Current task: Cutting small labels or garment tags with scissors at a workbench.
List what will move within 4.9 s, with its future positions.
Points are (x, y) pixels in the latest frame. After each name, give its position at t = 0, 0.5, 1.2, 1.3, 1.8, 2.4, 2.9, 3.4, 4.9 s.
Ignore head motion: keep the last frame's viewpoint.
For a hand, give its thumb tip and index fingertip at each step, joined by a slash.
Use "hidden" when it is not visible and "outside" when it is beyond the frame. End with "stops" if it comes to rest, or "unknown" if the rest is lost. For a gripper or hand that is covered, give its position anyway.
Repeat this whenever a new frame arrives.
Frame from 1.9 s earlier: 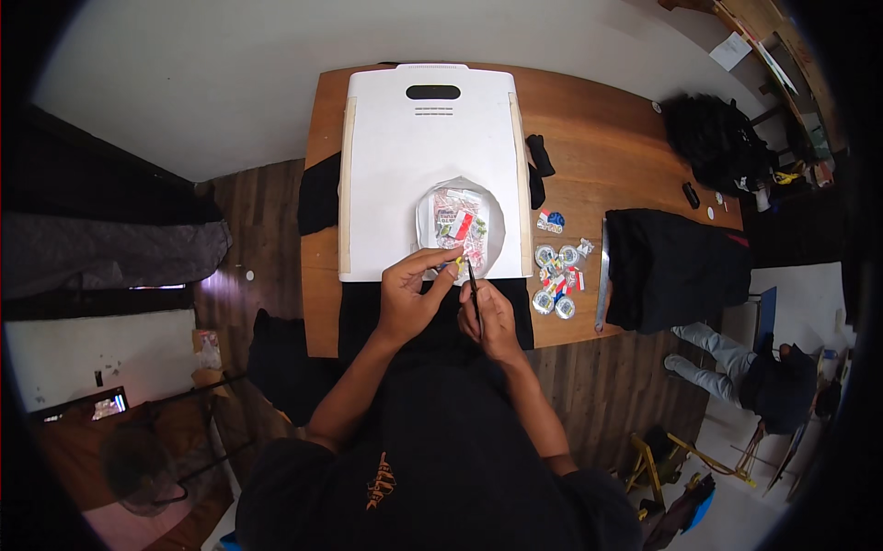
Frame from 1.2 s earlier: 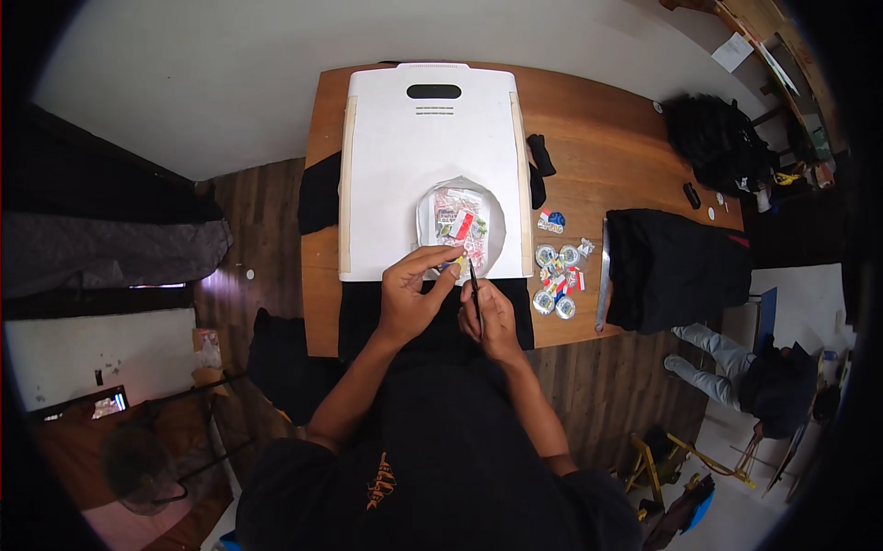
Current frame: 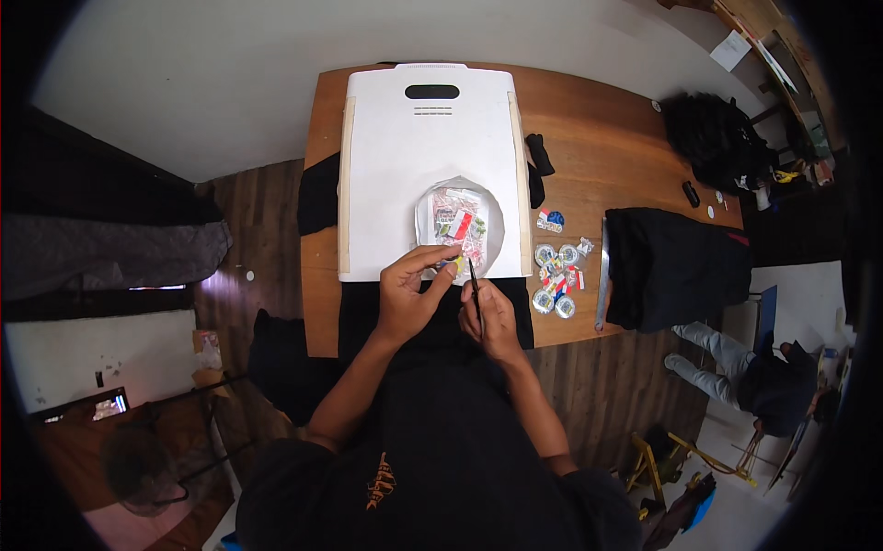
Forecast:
black thread snips: (475, 291) (474, 291) (473, 292) (473, 292) (472, 292) (491, 278) (494, 266) (489, 272) (467, 285)

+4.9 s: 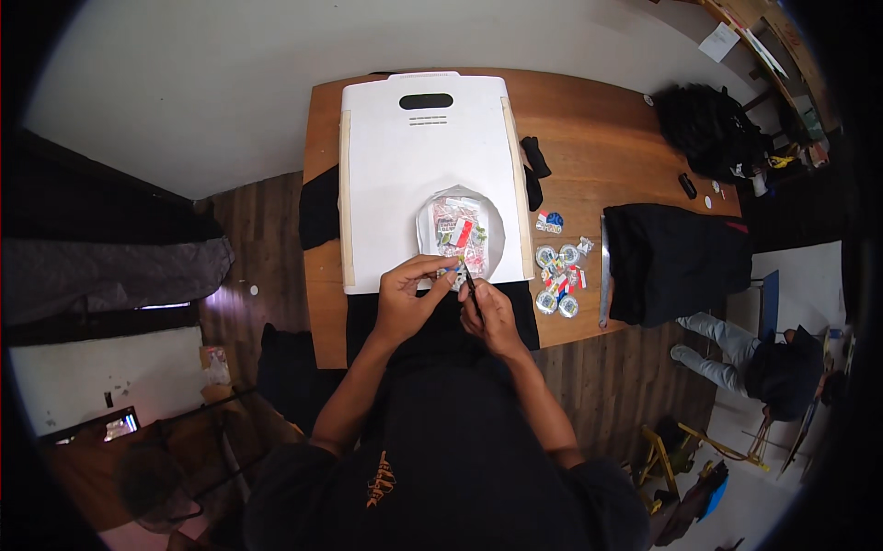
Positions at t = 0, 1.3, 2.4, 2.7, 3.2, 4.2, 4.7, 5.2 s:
black thread snips: (472, 291) (475, 285) (489, 273) (479, 273) (475, 289) stops
left hand: (446, 273)/(450, 257) (447, 278)/(442, 254) (443, 269)/(434, 243) (441, 271)/(436, 249) (439, 269)/(441, 253) stops
right hand: (476, 283)/(455, 298) (480, 282)/(458, 294) (458, 272)/(459, 272) (469, 273)/(457, 274) (478, 283)/(459, 298) stops

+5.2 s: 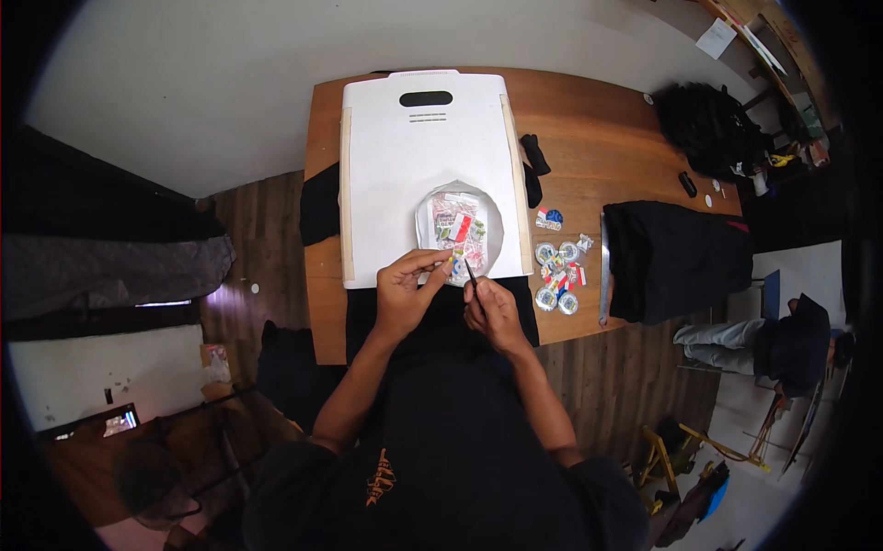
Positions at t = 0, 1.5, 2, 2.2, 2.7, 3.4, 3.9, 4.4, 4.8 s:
black thread snips: (473, 287) (494, 279) (490, 285) (542, 294) (560, 273) (552, 292) (550, 291) (566, 292) (574, 296)
small blue, yellow and white emblem label: (458, 266) (460, 280) (461, 283) (516, 282) (553, 267) stops
left hand: (441, 265)/(443, 248) (446, 276)/(448, 261) (448, 282)/(450, 268) (445, 286)/(448, 272) (445, 291)/(447, 276) (412, 269)/(419, 268) stops
right hand: (477, 280)/(460, 296) (469, 271)/(462, 268) (463, 282)/(463, 282) (520, 280)/(520, 282) (550, 263)/(544, 264) (536, 285)/(550, 279) (541, 284)/(551, 275) (554, 286)/(563, 286) (563, 294)/(571, 296)

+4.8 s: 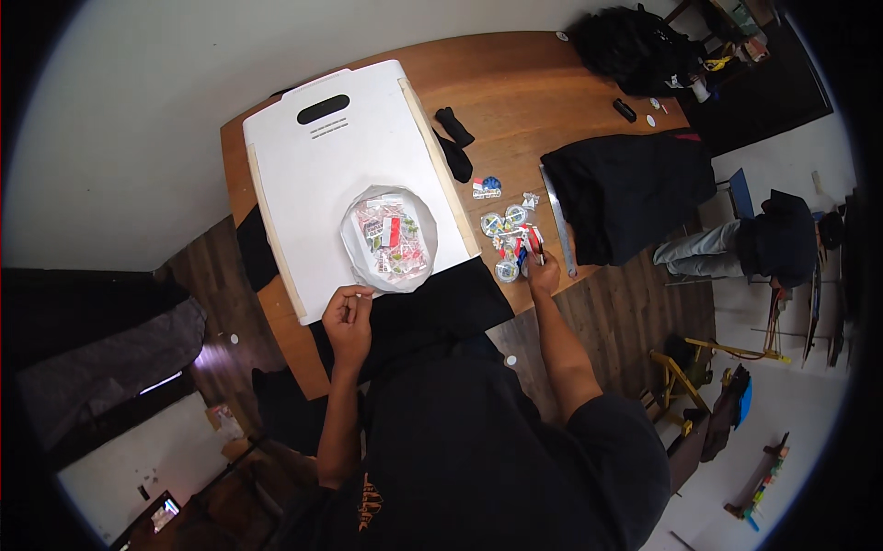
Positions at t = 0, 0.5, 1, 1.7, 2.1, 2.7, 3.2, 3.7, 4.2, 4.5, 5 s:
black thread snips: (538, 249) (542, 235) (524, 241) (488, 234) (450, 230) (427, 257) (426, 270) stops
red and white flag label: (528, 238) (516, 226) (488, 230) (435, 228) (399, 249) (383, 250) (391, 250) (392, 251) (393, 252) (394, 252) hidden
left hand: (362, 288)/(364, 287) (447, 255)/(441, 234) (471, 222)/(473, 220) (412, 224)/(421, 223) (388, 251)/(383, 236) (378, 257)/(378, 241) (386, 256)/(382, 238) unknown
right hand: (527, 252)/(536, 250) (514, 235)/(521, 229) (513, 228)/(493, 222) (464, 231)/(456, 221) (410, 238)/(413, 230) (431, 257)/(409, 269) (429, 267)/(410, 283) stops

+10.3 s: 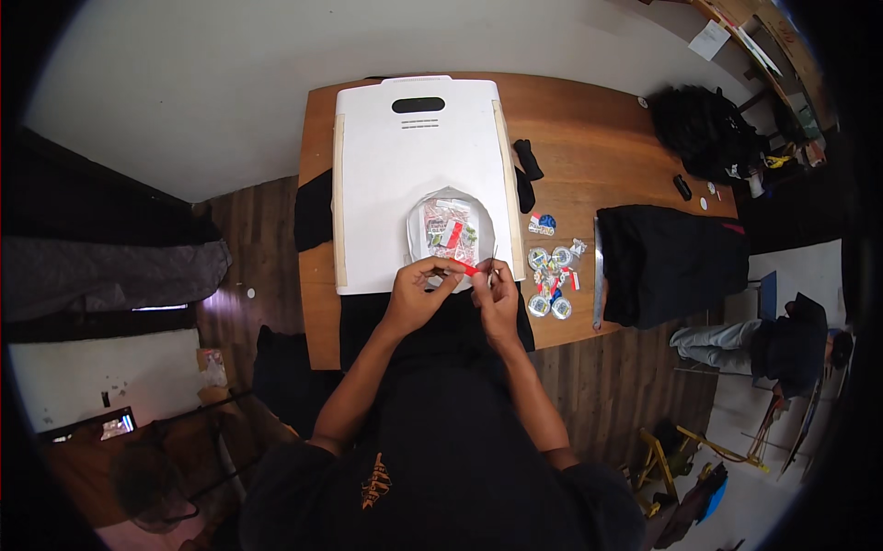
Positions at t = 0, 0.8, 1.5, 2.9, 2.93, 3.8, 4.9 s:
black thread snips: (493, 278) (471, 284) stops
red and white flag label: (464, 269) (452, 245) (456, 245) stops
left hand: (452, 275)/(457, 266) (446, 258)/(443, 233) (450, 262)/(446, 232) (450, 259)/(447, 234) (450, 259)/(447, 234) (453, 260)/(450, 234) (455, 265)/(452, 239)
right hand: (471, 267)/(473, 263) (475, 281)/(452, 290) stops

